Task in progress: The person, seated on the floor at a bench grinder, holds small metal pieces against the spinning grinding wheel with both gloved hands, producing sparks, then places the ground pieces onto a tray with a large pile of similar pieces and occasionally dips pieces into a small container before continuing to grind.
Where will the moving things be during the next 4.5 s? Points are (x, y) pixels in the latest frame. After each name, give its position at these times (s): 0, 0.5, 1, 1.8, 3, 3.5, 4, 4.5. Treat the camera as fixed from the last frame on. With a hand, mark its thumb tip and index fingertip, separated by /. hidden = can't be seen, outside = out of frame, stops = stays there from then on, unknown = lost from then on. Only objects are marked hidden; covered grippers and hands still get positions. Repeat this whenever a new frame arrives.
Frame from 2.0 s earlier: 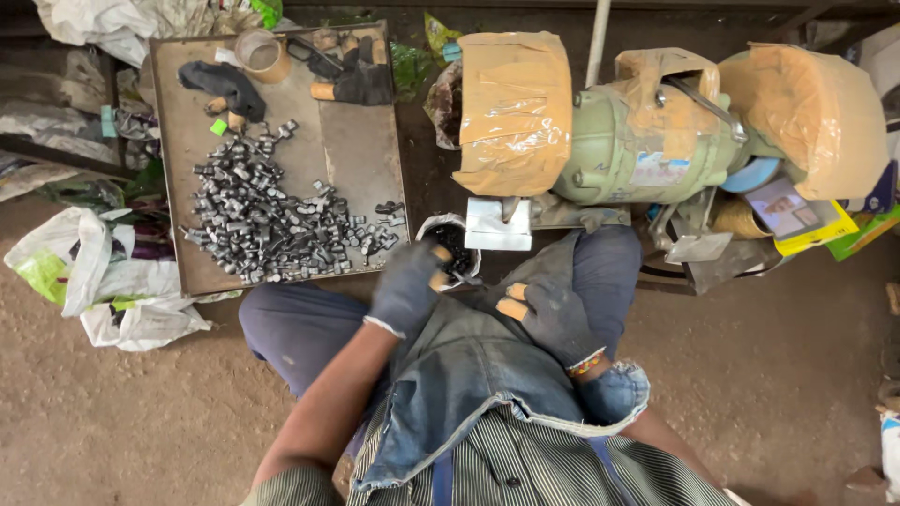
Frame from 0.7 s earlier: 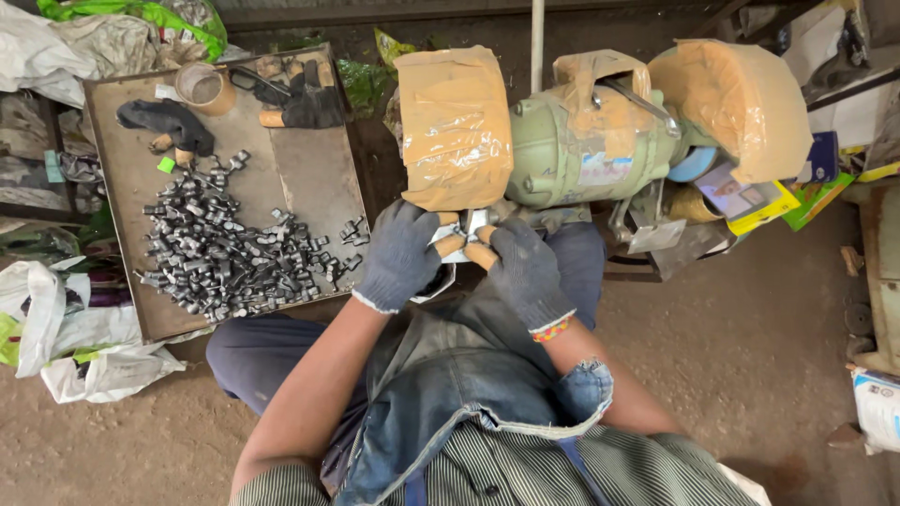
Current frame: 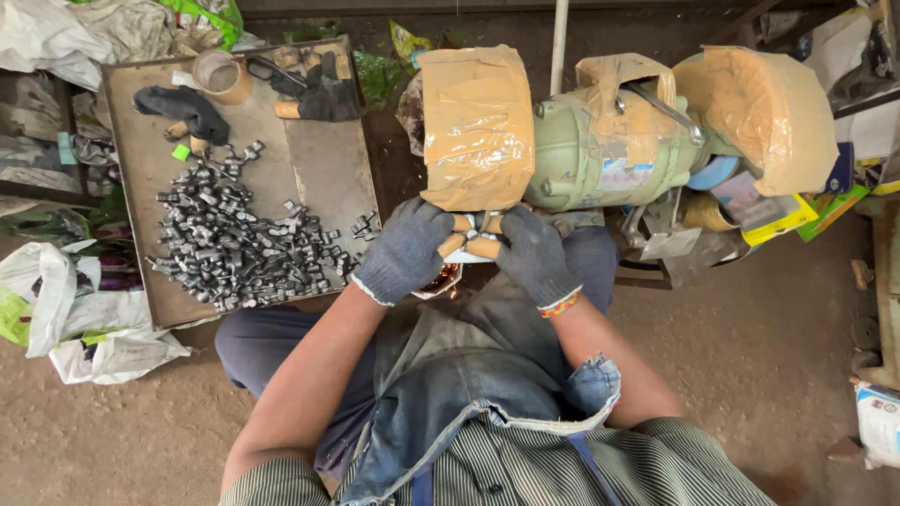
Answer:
small metal piece: (471, 233) (470, 266) hidden hidden hidden hidden hidden hidden
small metal piece: hidden hidden hidden (480, 232) (470, 280) hidden hidden hidden
small metal piece: hidden hidden hidden hidden hidden hidden (471, 280) (480, 235)
left hand: (458, 243)/(453, 229) (456, 282)/(450, 262) (351, 268)/(344, 244) (473, 240)/(470, 218) (459, 295)/(454, 273) (374, 220)/(376, 195) (453, 282)/(456, 254) (468, 243)/(465, 227)
right hand: (474, 244)/(493, 229) (475, 274)/(490, 258) (470, 309)/(480, 297) (482, 249)/(490, 236) (474, 286)/(491, 269) (482, 308)/(491, 292) (475, 293)/(471, 276) (484, 253)/(480, 246)

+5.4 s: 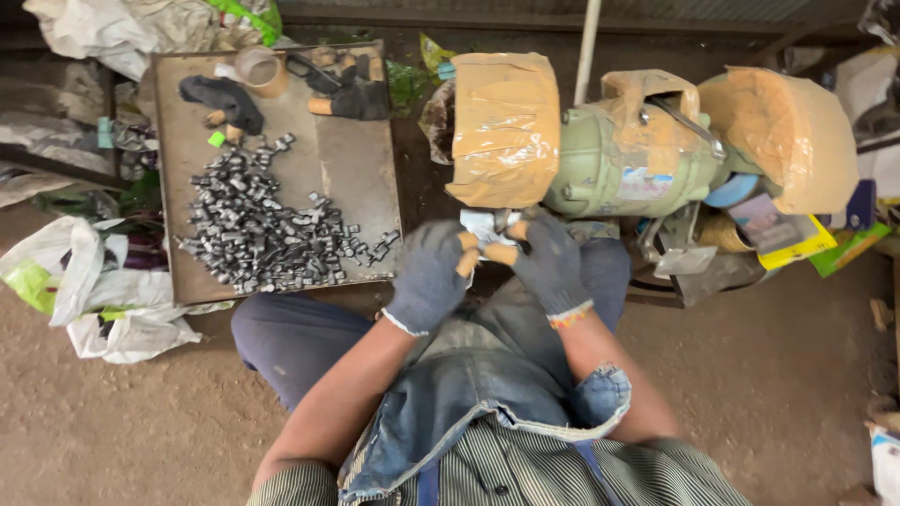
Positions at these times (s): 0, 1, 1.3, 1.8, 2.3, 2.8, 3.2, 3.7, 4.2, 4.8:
small metal piece: hidden hidden hidden (491, 284) (500, 234) (496, 236) (491, 237) (483, 261) hidden hidden
left hand: (472, 261)/(465, 240) (393, 249)/(385, 227) (388, 266)/(393, 243) (460, 299)/(472, 266) (488, 240)/(487, 219) (481, 250)/(483, 230) (473, 258)/(474, 233) (474, 273)/(468, 254) (385, 267)/(387, 240) (485, 248)/(473, 222)
right hand: (488, 254)/(512, 239) (480, 307)/(492, 293) (474, 314)/(486, 300) (474, 295)/(479, 268) (500, 249)/(511, 236) (497, 248)/(508, 230) (496, 246)/(510, 235) (495, 269)/(508, 253) (489, 307)/(498, 293) (506, 263)/(507, 251)

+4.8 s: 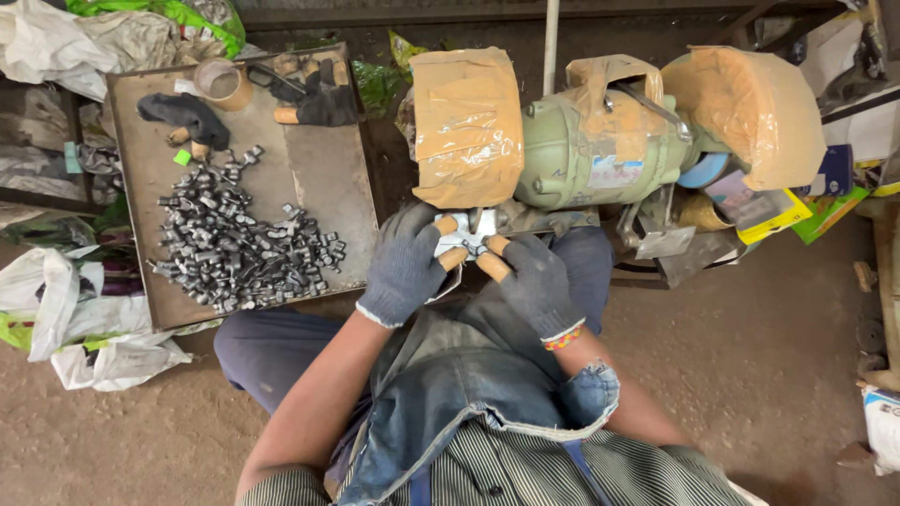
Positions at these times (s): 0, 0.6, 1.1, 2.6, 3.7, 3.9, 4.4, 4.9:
small metal piece: hidden hidden hidden (461, 292) (464, 234) (461, 237) hidden hidden
left hand: (461, 248)/(447, 222) (455, 245)/(456, 228) (444, 251)/(448, 230) (446, 289)/(434, 237) (452, 246)/(449, 227) (449, 249)/(446, 225) (418, 283)/(410, 264) (349, 265)/(342, 239)
right hand: (485, 262)/(484, 249) (472, 247)/(482, 226) (466, 242)/(482, 226) (468, 312)/(467, 291) (472, 237)/(486, 224) (463, 243)/(482, 226) (478, 297)/(489, 287) (450, 314)/(461, 296)

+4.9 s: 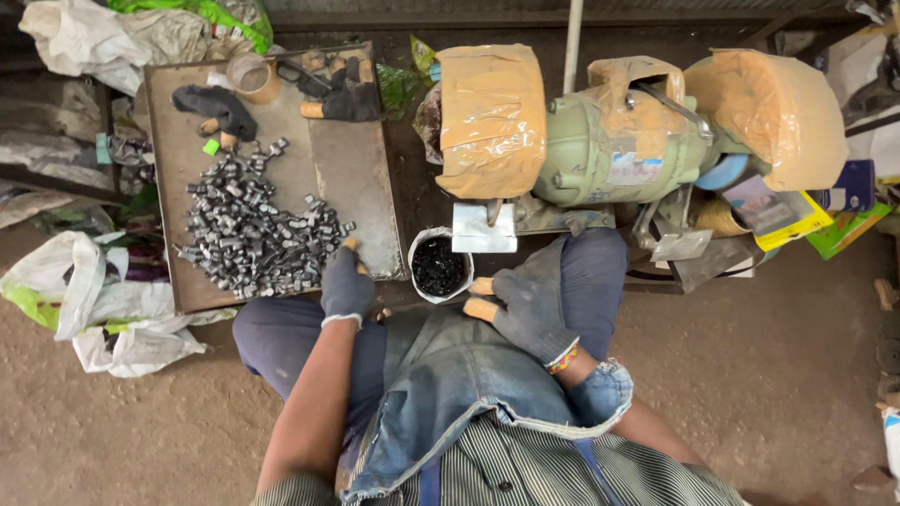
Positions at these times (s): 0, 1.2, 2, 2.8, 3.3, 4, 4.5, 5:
small metal piece: hidden hidden hidden (475, 281) (491, 229) (485, 228) (474, 238) hidden
left hand: (368, 257)/(362, 231) (473, 237)/(467, 222) (451, 287)/(454, 267) (461, 283)/(451, 244) (477, 232)/(475, 213) (471, 238)/(472, 222) (467, 246)/(461, 231) (361, 218)/(363, 199)
right hand: (466, 306)/(477, 290) (485, 237)/(501, 221) (487, 295)/(498, 284) (483, 300)/(476, 281) (491, 241)/(501, 228) (485, 239)/(503, 223) (481, 237)/(503, 222) (487, 303)/(496, 292)

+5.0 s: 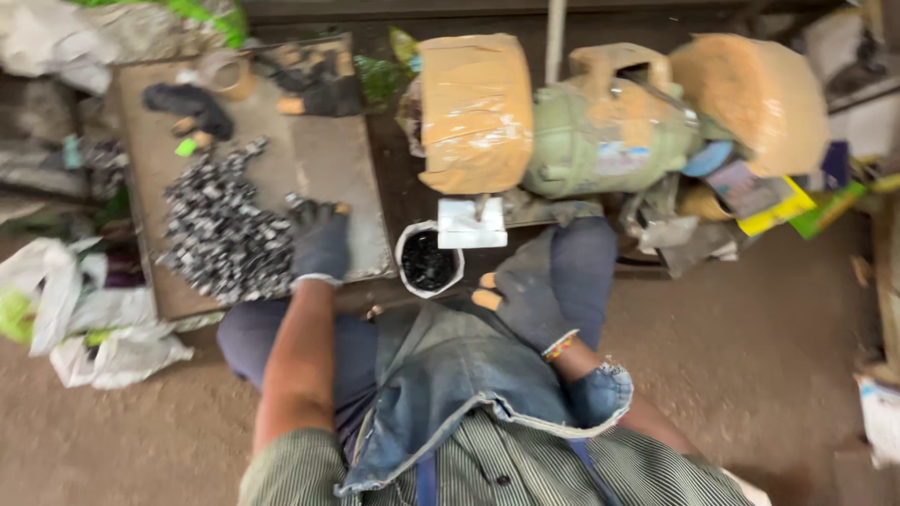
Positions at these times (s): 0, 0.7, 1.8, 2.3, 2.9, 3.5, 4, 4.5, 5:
small metal piece: hidden (467, 257) (470, 223) hidden hidden hidden hidden hidden hidden
small metal piece: hidden hidden hidden hidden (415, 257) (483, 221) (477, 224) (460, 224) hidden
left hand: (346, 216)/(347, 197) (447, 270)/(433, 237) (455, 234)/(457, 217) (441, 283)/(441, 265) (410, 260)/(412, 244) (472, 230)/(467, 206) (463, 234)/(460, 220) (454, 237)/(448, 221) (353, 247)/(355, 223)
right hand: (478, 298)/(486, 286) (474, 276)/(474, 266) (474, 231)/(491, 217) (482, 284)/(490, 272) (455, 302)/(454, 264) (487, 237)/(495, 225) (475, 235)/(491, 218) (469, 227)/(491, 215) (487, 293)/(494, 283)

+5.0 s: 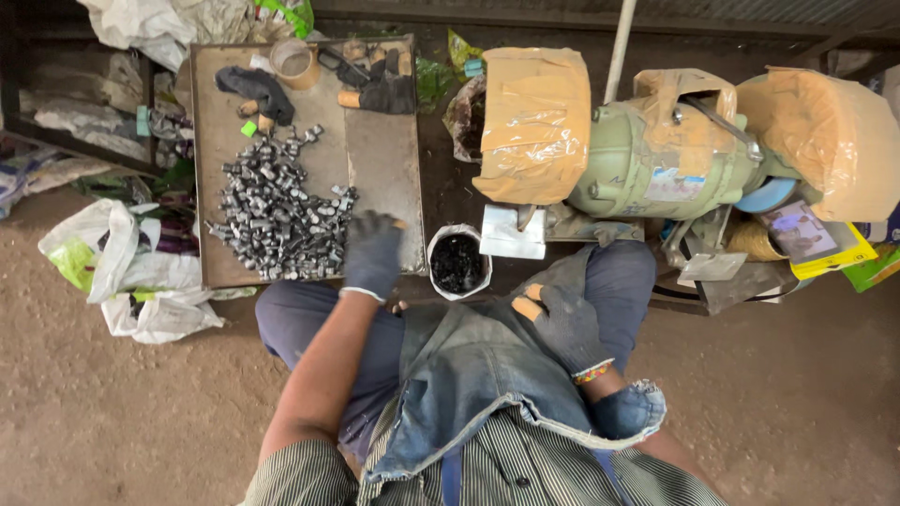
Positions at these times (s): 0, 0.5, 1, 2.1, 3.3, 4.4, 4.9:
pile of small metal pieces: (277, 215) (273, 216) (294, 217) (319, 221) (319, 231) (348, 226) (334, 219)
left hand: (393, 243)/(398, 220) (370, 215)/(363, 191) (269, 147)/(205, 138) (365, 206)/(368, 186) (363, 184)/(346, 165) (342, 187)/(322, 185) (410, 202)/(396, 189)
right hand: (519, 305)/(527, 296) (513, 308)/(522, 296) (571, 314)/(589, 296) (558, 297)/(577, 280) (555, 292)/(574, 277) stops

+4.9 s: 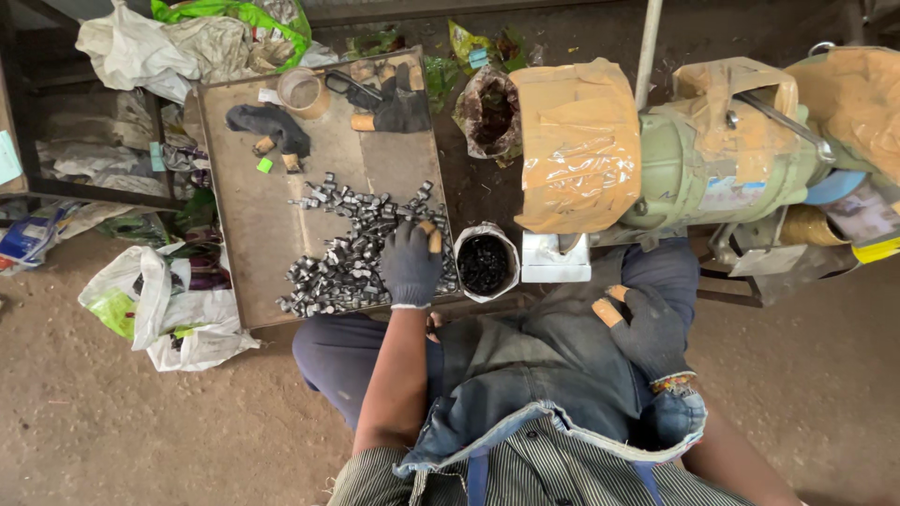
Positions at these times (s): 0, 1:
pile of small metal pieces: (366, 253) (391, 256)
left hand: (440, 224)/(424, 213) (393, 182)/(375, 172)

